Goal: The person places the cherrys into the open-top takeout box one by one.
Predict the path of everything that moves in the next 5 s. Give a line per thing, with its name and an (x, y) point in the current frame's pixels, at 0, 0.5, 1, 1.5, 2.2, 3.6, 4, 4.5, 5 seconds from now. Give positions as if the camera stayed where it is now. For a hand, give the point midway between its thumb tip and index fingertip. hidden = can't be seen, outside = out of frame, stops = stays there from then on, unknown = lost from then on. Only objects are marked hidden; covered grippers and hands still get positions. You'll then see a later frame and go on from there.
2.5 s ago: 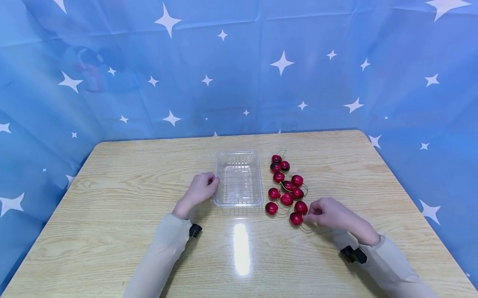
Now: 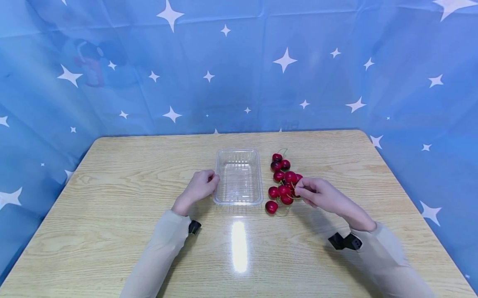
pair of red cherries on joined stems: (288, 185) (279, 175) (269, 170) (258, 167) (238, 163) (227, 170) stops
right hand: (303, 194) (294, 185) (285, 179) (273, 175) (250, 168) (238, 173) (239, 168) (247, 161) (258, 161)

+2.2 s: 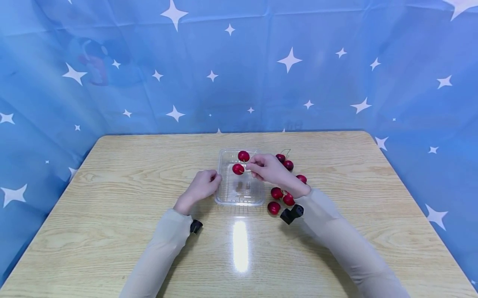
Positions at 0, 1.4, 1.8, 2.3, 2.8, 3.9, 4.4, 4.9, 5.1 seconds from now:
pair of red cherries on joined stems: (240, 163) (229, 170) stops
right hand: (253, 168) (241, 173) (242, 168) (250, 161) (261, 161) (281, 167) (289, 170) (290, 175) (289, 178)

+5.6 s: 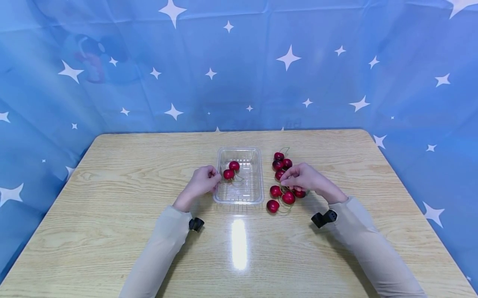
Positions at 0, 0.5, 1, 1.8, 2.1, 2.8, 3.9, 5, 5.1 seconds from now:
pair of red cherries on joined stems: (294, 195) (292, 195) (286, 188) (281, 179) (275, 175) (262, 168) (248, 169) stops
right hand: (288, 183) (294, 182) (297, 175) (293, 165) (288, 162) (277, 155) (260, 155) (255, 158) (255, 158)

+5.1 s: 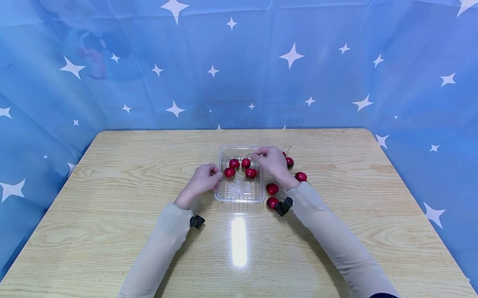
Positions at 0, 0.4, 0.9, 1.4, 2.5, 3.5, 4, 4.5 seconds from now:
right hand: (257, 156) (263, 154) (275, 157) (283, 163) (296, 179) (297, 201) (298, 201) (297, 197)

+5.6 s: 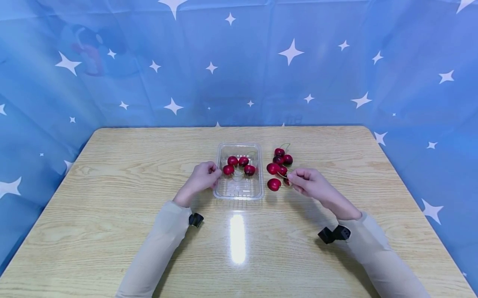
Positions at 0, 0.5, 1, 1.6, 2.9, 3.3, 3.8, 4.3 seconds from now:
pair of red cherries on joined stems: (273, 176) (266, 173) (254, 172) (242, 171) (228, 181) stops
right hand: (298, 182) (290, 178) (279, 176) (265, 174) (244, 181) (241, 183) (240, 183) (245, 177)

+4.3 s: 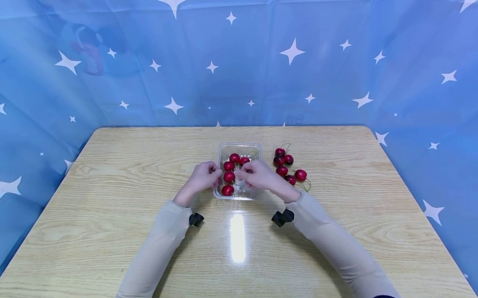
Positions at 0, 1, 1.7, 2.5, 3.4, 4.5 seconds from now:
right hand: (245, 178) (265, 173) (281, 173) (300, 171) (315, 178) (317, 185)

